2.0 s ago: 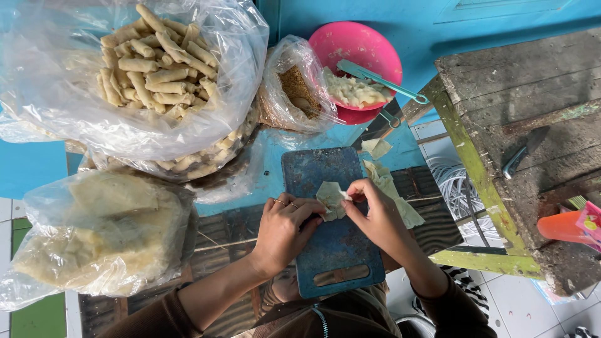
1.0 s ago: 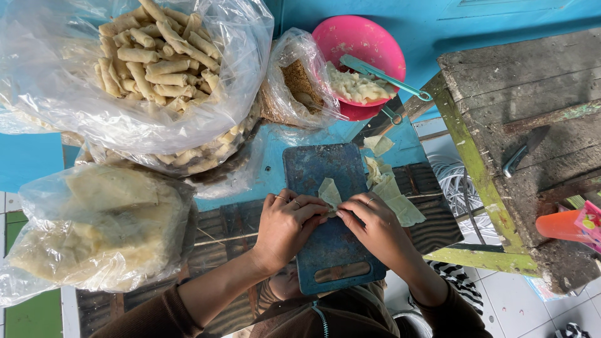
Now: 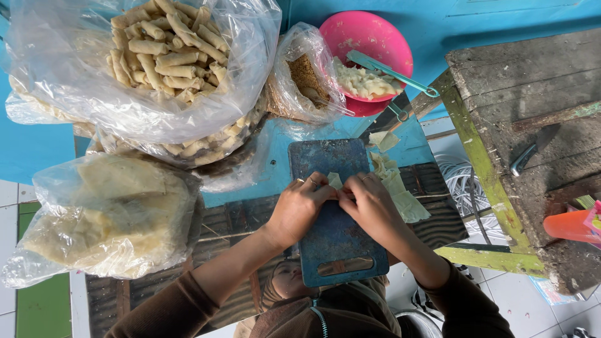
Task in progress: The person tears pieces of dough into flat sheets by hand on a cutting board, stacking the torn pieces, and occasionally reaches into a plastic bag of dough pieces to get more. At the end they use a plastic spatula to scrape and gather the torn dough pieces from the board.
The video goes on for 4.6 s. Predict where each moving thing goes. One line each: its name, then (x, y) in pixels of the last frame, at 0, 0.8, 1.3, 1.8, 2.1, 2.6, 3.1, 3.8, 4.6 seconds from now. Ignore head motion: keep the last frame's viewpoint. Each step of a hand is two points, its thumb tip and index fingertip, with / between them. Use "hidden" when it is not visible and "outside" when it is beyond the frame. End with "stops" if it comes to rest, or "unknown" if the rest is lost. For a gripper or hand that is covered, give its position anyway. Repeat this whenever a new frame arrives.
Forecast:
small rolled dough wrapper: (335, 185) (331, 190) (332, 185) (330, 180) (335, 184) (334, 180) (342, 159) hidden hidden
clear plastic bag of dough sheets: (115, 216) (115, 216) (115, 216) (115, 216) (115, 216) (115, 216) (115, 216) (115, 216) (170, 232)
left hand: (322, 199)/(331, 192) (318, 204)/(324, 197) (324, 193)/(323, 188) (324, 183)/(317, 178) (328, 189)/(324, 186) (331, 169)/(322, 163) (308, 182)/(307, 166) (82, 217)/outside (121, 261)/(139, 242)
right hand: (341, 196)/(349, 192) (340, 208)/(338, 197) (335, 195)/(338, 188) (334, 186)/(339, 179) (337, 195)/(341, 186) (346, 190)/(342, 176) (353, 174)/(344, 146) (226, 111)/(219, 106) (199, 176)/(185, 160)

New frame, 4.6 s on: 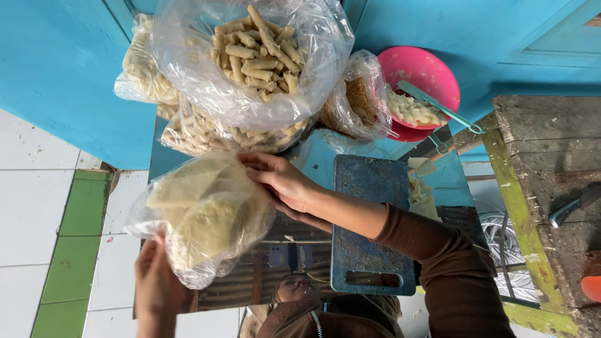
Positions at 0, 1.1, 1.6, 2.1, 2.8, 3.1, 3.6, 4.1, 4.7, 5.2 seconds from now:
clear plastic bag of dough sheets: (207, 216) (256, 201) (268, 202) (273, 211) (276, 207) (271, 206) (269, 205) (263, 203) (264, 219) (189, 223)
folded stack of dough sheets: hidden hidden hidden hidden hidden hidden (322, 225) (395, 230) (393, 214) (393, 214)
left hand: (158, 234)/(174, 221) (294, 161)/(299, 161) (287, 179)/(288, 156) (280, 158)/(274, 151) (275, 140)/(275, 137) (272, 145)/(276, 140) (265, 148)/(266, 143) (235, 172)/(240, 166) (240, 216)/(240, 184) (153, 237)/(130, 218)
right hand: (242, 171)/(232, 155) (323, 230)/(324, 216) (367, 186)/(363, 185) (363, 215)/(367, 208) (332, 208)/(323, 195) (297, 195)/(287, 171) (349, 224)/(335, 199) (411, 223)/(403, 205) (319, 197)/(305, 188) (218, 151)/(206, 175)

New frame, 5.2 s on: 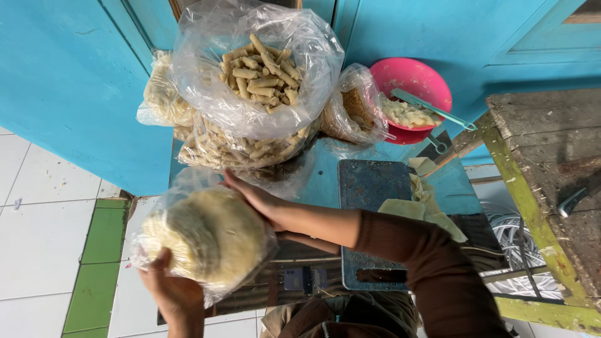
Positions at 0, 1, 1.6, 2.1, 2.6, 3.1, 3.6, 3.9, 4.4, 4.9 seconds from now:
clear plastic bag of dough sheets: (205, 237) (204, 222) stops
blue cutting board: (379, 223) (364, 224) (361, 207) stops
folded stack of dough sheets: (401, 208) (377, 226) (368, 188) (347, 178) (349, 185) (348, 185) (344, 184) (341, 179) (330, 182) (320, 190)
bunch of torn dough scraps: (436, 210) (436, 210) (436, 210) (436, 210) (430, 205) (425, 203) (429, 172) stops
left hand: (172, 254)/(150, 237) (377, 310)/(404, 285) (362, 219)/(334, 187) (330, 189)/(341, 183) (332, 200)/(340, 192) (332, 199)/(340, 192) (328, 194)/(336, 188) (310, 190)/(330, 186) (323, 192)/(326, 185) (305, 197)/(309, 187)
right hand: (229, 168)/(218, 193) (374, 232)/(375, 205) (371, 197)/(366, 182) (376, 181)/(378, 171) (423, 192)/(425, 180) (416, 213)/(421, 206) (398, 157)/(398, 152) (338, 198)/(341, 186) (340, 183)/(334, 181) (383, 146)/(378, 146)

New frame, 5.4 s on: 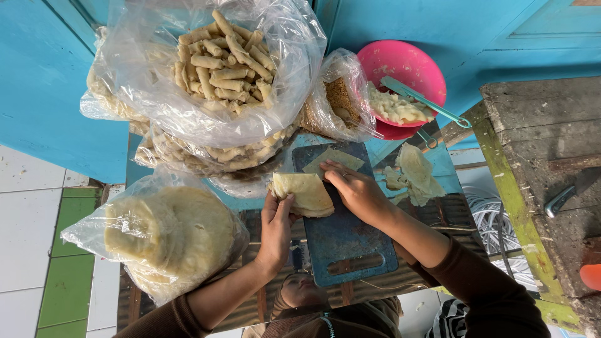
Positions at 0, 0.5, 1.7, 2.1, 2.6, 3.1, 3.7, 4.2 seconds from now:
folded stack of dough sheets: (302, 193) (301, 187) (302, 189) (301, 187) (303, 188) (294, 188) stops
thin dough sheet: hidden hidden (327, 172) (317, 202) (318, 202) (333, 187) (335, 151) (334, 165)
left hand: (288, 195)/(292, 184) (290, 195)/(298, 186) (295, 199)/(300, 186) (309, 202)/(306, 189) (314, 206)/(312, 191) (289, 199)/(289, 182) (280, 199)/(279, 182) (283, 199)/(279, 179)
right hand: (336, 181)/(328, 174) (318, 200)/(321, 189) (338, 176)/(333, 176) (329, 198)/(322, 196) (326, 200)/(322, 200) (351, 170)/(341, 165) (348, 162)/(346, 154) (341, 179)/(331, 173)

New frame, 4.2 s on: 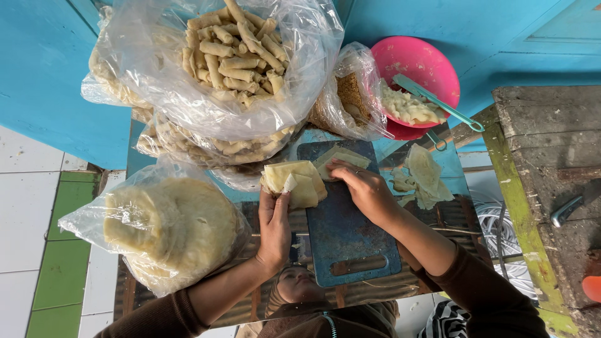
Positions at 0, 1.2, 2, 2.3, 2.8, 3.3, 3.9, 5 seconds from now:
folded stack of dough sheets: (294, 183) (301, 182) (305, 182) (300, 180) (291, 174) (284, 173) (298, 179) (308, 184)
thin dough sheet: hidden (316, 194) (351, 181) (377, 193) (362, 195) (336, 176) (423, 243) (451, 242)
left hand: (284, 194)/(281, 174) (288, 190)/(294, 176) (288, 189)/(294, 174) (285, 187)/(290, 171) (272, 185)/(274, 168) (269, 184)/(268, 166) (280, 187)/(284, 171) (312, 195)/(309, 176)
right hand: (345, 177)/(335, 170) (328, 190)/(333, 183) (355, 168)/(351, 165) (377, 188)/(369, 174) (361, 192)/(354, 177) (344, 175)/(342, 155) (423, 244)/(412, 228) (328, 190)/(326, 183)

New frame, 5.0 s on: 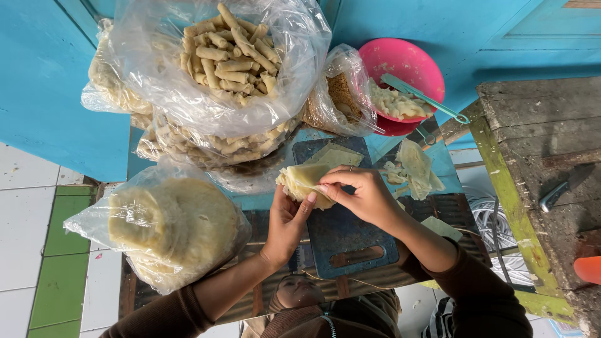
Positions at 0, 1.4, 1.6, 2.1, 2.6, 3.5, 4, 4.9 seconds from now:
folded stack of dough sheets: (305, 184) (303, 188) (297, 186) (311, 195) (308, 192) (276, 176) (283, 181) (299, 186)
thin dough sheet: hidden (312, 195) (320, 189) (345, 168) (323, 196) (330, 177) (333, 172) (328, 157)
left hand: (309, 195)/(305, 177) (306, 203)/(293, 171) (298, 198)/(284, 168) (297, 200)/(292, 172) (299, 207)/(293, 170) (269, 192)/(252, 170) (277, 199)/(256, 173) (289, 200)/(286, 181)
right hand: (325, 189)/(322, 182) (324, 197)/(325, 193) (345, 174)/(338, 174) (363, 169)/(358, 163) (333, 182)/(329, 171) (343, 162)/(342, 162) (345, 164)/(349, 158) (334, 181)/(336, 175)

